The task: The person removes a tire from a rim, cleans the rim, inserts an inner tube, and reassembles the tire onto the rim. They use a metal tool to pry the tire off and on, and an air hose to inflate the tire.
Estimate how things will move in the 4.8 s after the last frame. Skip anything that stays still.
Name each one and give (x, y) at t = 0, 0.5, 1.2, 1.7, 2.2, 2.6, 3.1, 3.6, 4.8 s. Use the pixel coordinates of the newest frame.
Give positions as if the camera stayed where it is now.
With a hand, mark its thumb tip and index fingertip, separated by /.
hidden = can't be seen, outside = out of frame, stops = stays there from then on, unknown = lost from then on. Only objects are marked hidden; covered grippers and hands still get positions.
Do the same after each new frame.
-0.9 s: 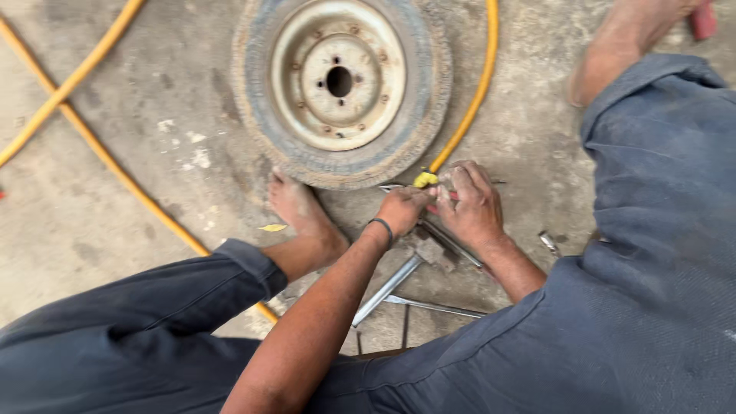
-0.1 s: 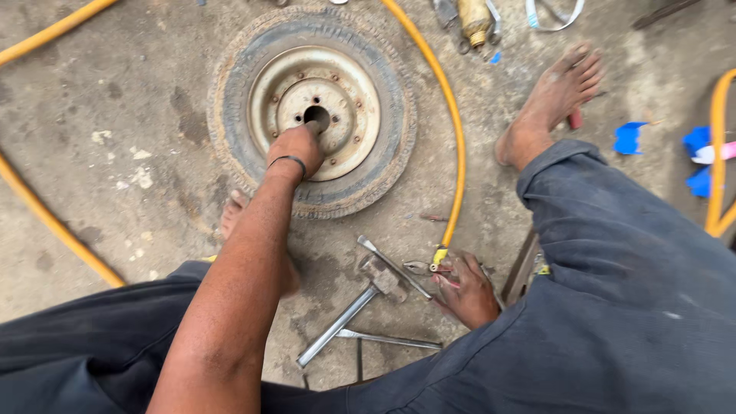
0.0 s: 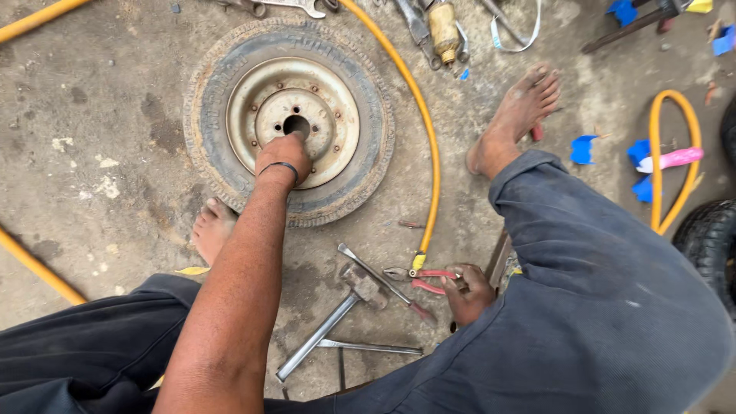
left hand: (297, 153)/(300, 145) (314, 123)/(319, 126) (372, 110)/(389, 109) (240, 127)/(230, 115) (247, 155)/(208, 145) (240, 160)/(201, 153) (226, 164)/(188, 154) stops
right hand: (443, 282)/(453, 268) outside (403, 90)/(368, 91) (360, 162)/(357, 152) (335, 169)/(334, 164) (284, 180)/(290, 175) (283, 194)/(281, 178) (283, 194)/(285, 187) (288, 175)/(287, 182)

